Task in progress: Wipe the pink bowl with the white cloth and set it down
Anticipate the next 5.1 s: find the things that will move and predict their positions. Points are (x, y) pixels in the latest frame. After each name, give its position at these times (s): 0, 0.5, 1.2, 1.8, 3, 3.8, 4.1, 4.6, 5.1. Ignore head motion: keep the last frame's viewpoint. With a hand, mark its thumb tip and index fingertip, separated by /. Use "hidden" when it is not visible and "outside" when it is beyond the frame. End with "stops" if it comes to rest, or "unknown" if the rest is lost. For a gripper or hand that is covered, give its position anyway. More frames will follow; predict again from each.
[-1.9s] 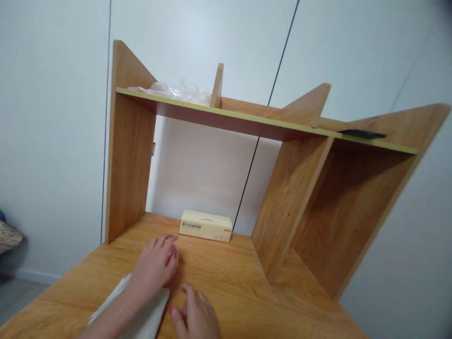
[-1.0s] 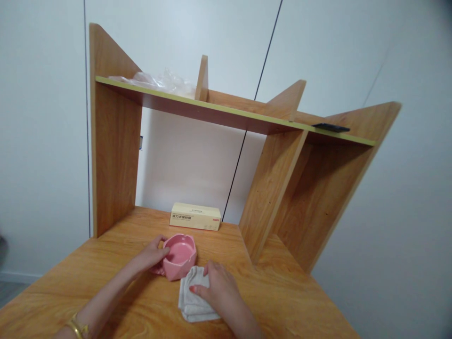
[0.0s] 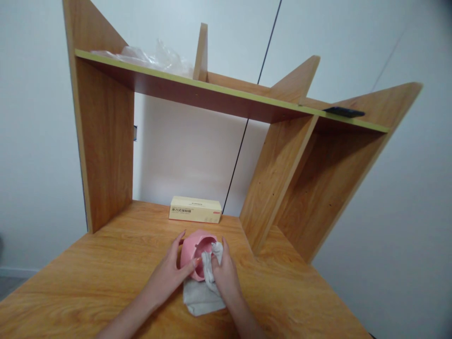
pink bowl: (197, 254) (194, 262) (194, 255) (196, 254) (197, 253) (195, 256) (198, 251) (196, 254) (195, 264)
left hand: (196, 259)/(187, 234) (189, 273)/(188, 240) (194, 266)/(187, 240) (196, 267)/(184, 235) (202, 273)/(187, 240) (195, 266)/(184, 236) (202, 274)/(185, 240) (196, 268)/(185, 240) (194, 274)/(189, 242)

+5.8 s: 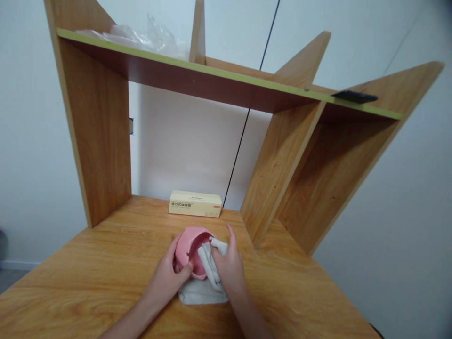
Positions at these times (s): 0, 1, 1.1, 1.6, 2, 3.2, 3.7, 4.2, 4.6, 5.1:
pink bowl: (194, 251) (193, 257) (193, 255) (195, 246) (195, 256) (181, 239) (168, 231) (175, 234) (189, 241) (221, 228)
white cloth: (207, 279) (207, 279) (207, 279) (206, 279) (209, 278) hidden (196, 278) (208, 283) (231, 303) (231, 303)
left hand: (191, 259)/(185, 234) (191, 265)/(188, 236) (191, 262)/(185, 232) (194, 260)/(184, 237) (192, 267)/(189, 240) (176, 240)/(174, 238) (161, 234)/(160, 243) (166, 236)/(166, 244) (180, 242)/(179, 248) (204, 270)/(204, 252)

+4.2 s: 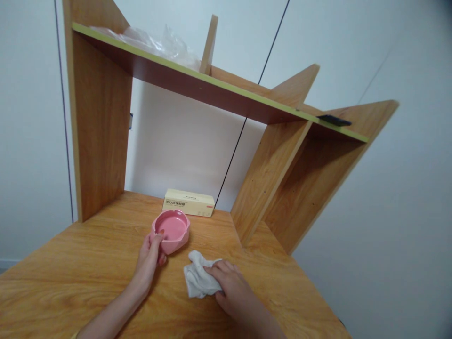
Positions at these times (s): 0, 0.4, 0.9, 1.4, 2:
pink bowl: (172, 231) (185, 238) (215, 227) (220, 244) (219, 246)
white cloth: (201, 276) (222, 293) stops
left hand: (164, 232)/(162, 240) (177, 238)/(175, 244) (199, 264)/(198, 248) (199, 292)/(213, 292) (195, 301)/(209, 305)
right hand: (223, 298)/(202, 274) (217, 255)/(216, 246) (228, 228)/(221, 222) (233, 245)/(228, 245) (231, 240)/(234, 236)

